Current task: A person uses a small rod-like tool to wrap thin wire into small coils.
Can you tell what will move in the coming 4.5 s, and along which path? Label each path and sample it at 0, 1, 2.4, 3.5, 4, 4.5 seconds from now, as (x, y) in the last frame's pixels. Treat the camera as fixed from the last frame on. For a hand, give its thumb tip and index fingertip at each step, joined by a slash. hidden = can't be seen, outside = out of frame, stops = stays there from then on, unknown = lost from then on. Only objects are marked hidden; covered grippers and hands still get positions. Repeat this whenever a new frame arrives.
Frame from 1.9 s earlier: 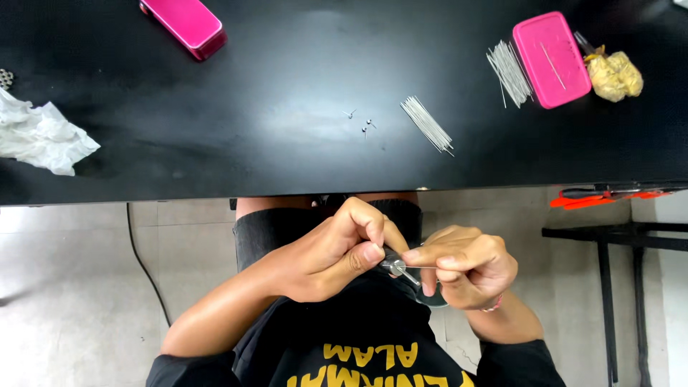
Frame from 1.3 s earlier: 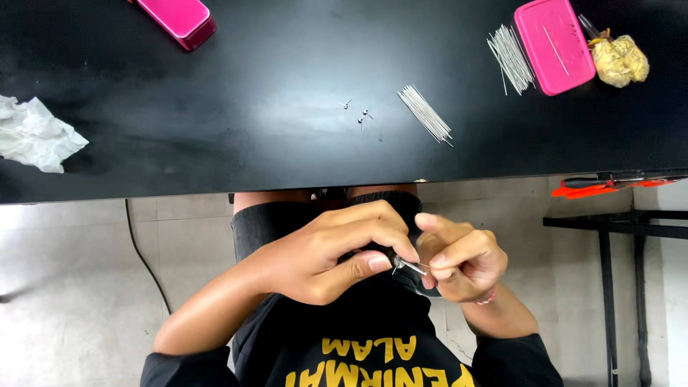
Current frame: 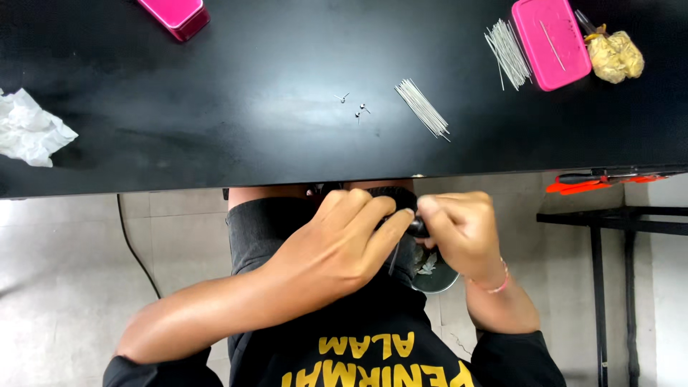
black cylindrical winding cap: (419, 227) (413, 225) (416, 239) (415, 236) (409, 239) (409, 224)
thin silver wire piece: (394, 256) (399, 216) hidden hidden hidden (390, 217)
left hand: (397, 225)/(401, 217) (384, 210)/(379, 226) (396, 215)/(386, 224) (382, 210)/(373, 233) (395, 214)/(391, 219) (371, 207)/(381, 213)
right hand: (426, 200)/(433, 238) (418, 219)/(427, 190) (432, 211)/(417, 183) (433, 213)/(421, 185) (417, 228)/(391, 183) (406, 232)/(409, 219)

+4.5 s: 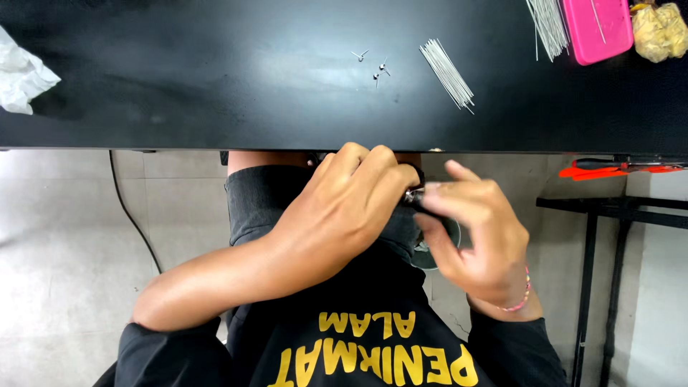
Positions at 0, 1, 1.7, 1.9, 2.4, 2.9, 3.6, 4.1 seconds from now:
black-handled coiling rod: (409, 196) (393, 204) (355, 65) (356, 73) (371, 87) (401, 96) (409, 221) (418, 217)
black cylindrical winding cap: (428, 202) (447, 217) (470, 102) hidden hidden hidden hidden hidden
thin silver wire piece: (415, 195) (434, 213) (384, 26) outside stops
thin silver wire piece: hidden hidden hidden hidden hidden (425, 147) (437, 231) (421, 219)
left hand: (390, 182)/(400, 189) (427, 234)/(417, 223) (374, 105)/(342, 44) (375, 99)/(344, 69) (384, 111)/(371, 84) (400, 131)/(402, 128) (390, 198)/(394, 201) (406, 219)/(438, 214)
right hand: (423, 211)/(429, 198) (479, 187)/(415, 151) (454, 83)/(461, 84) (466, 76)/(468, 87) (467, 74)/(467, 85) (444, 160)/(446, 160) (467, 243)/(452, 233) (457, 208)/(457, 219)

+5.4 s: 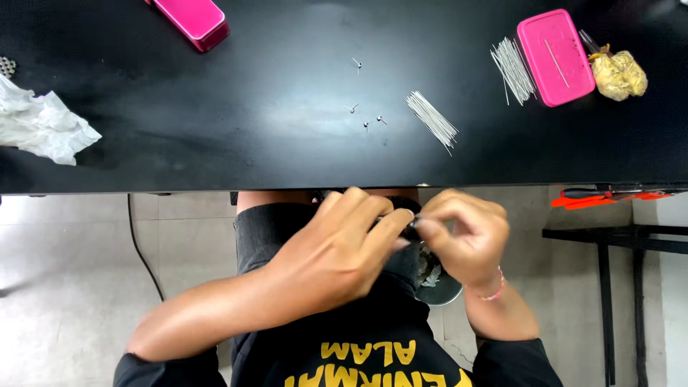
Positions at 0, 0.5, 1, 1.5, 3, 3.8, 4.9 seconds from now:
black-handled coiling rod: (382, 220) (386, 222) (391, 223) (395, 225) hidden hidden hidden
black cylindrical winding cap: (413, 229) (426, 221) (417, 222) (425, 241) hidden (422, 241) (415, 235)
thin silver wire piece: hidden (404, 249) (408, 219) (421, 222) hidden hidden (392, 223)
left hand: (400, 232)/(403, 223) (388, 206)/(400, 203) (392, 214)/(405, 207) (398, 214)/(403, 222) (406, 219)/(398, 217) (392, 213)/(387, 229) (394, 216)/(376, 235)
right hand: (417, 221)/(434, 224) (420, 250)/(405, 198) (411, 235)/(423, 225) (437, 217)/(410, 211) (419, 235)/(407, 193) (437, 216)/(415, 195) (425, 226)/(429, 187)

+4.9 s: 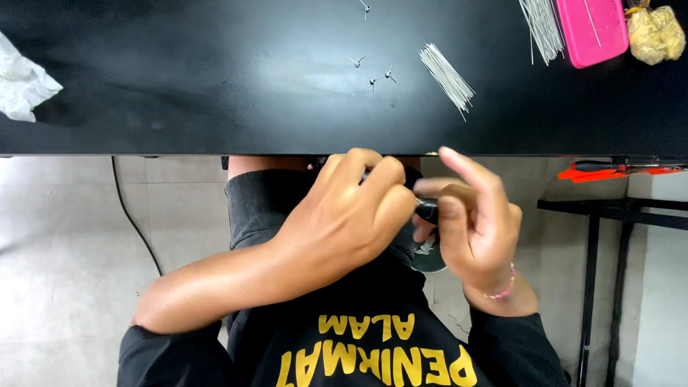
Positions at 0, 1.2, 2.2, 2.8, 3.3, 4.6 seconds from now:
black-handled coiling rod: hidden (380, 177) (397, 106) (410, 229) (417, 229) (399, 195)
black cylindrical winding cap: (428, 210) (511, 158) (474, 183) hidden hidden (434, 204)
thin silver wire piece: (417, 202) hidden (378, 25) stops
thin silver wire piece: hidden hidden (426, 158) (438, 234) (424, 225) (408, 234)
left hand: (407, 189)/(384, 210) (385, 187)/(388, 142) (404, 136)/(399, 139) (393, 208)/(394, 211) (401, 230)/(420, 215) (409, 201)/(425, 183)
right hand: (440, 201)/(446, 156) (474, 172)/(503, 147) (438, 158)/(444, 166) (467, 246)/(454, 238) (453, 247)/(450, 244) (444, 185)/(442, 203)

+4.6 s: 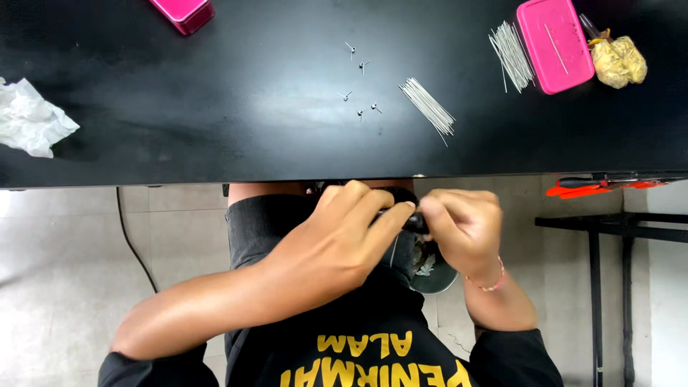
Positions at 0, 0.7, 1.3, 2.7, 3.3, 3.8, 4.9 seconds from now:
black cylindrical winding cap: (417, 223) (420, 225) (419, 236) hidden (413, 233) hidden (417, 228)
thin silver wire piece: (393, 250) (418, 206) hidden hidden hidden hidden hidden
left hand: (391, 220)/(405, 204) (395, 208)/(400, 205) (390, 207)/(394, 216) (395, 209)/(397, 213) (392, 214)/(372, 231) (382, 203)/(389, 211) (387, 205)/(390, 207)
right hand: (424, 204)/(425, 221) (412, 239)/(427, 218) (435, 212)/(413, 201) (411, 233)/(398, 185) (425, 213)/(433, 186) (410, 228)/(400, 185) (410, 227)/(402, 185)

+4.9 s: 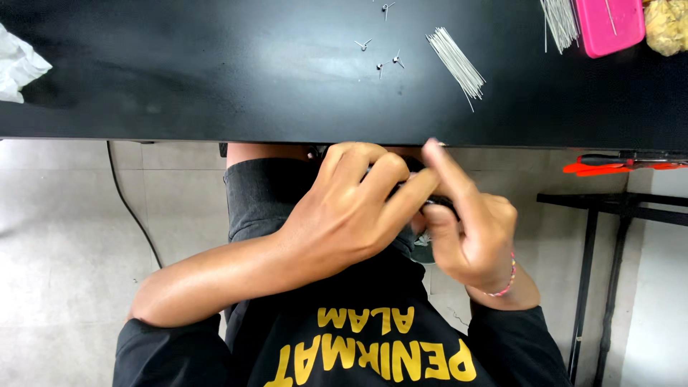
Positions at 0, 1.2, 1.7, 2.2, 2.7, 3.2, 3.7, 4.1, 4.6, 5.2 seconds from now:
black-handled coiling rod: hidden (354, 56) (412, 69) (421, 225) (428, 237) (419, 182) (418, 195) (402, 187) hidden hidden
black cylindrical winding cap: (441, 205) hidden (498, 160) (488, 161) (479, 162) (470, 163) (474, 205) (456, 194) (453, 206) (439, 196)
thin silver wire piece: hidden hidden (442, 135) (456, 229) (452, 239) (446, 151) (445, 162) (439, 145) (424, 237) (420, 190)
left hand: (411, 178)/(414, 181) (383, 81)/(336, 47) (421, 110)/(417, 118) (399, 209)/(398, 198) (413, 231)/(406, 223) (416, 201)/(441, 180) (427, 207)/(438, 187) (429, 209)/(439, 183) (434, 190)/(426, 181) (404, 179)/(413, 187)
right hand: (434, 205)/(427, 156) (475, 68)/(474, 79) (456, 138)/(455, 148) (487, 229)/(488, 215) (469, 251)/(471, 243) (486, 162)/(494, 164) (475, 202)/(467, 192) (443, 200)/(462, 184) (477, 216)/(427, 182) (431, 200)/(449, 186)

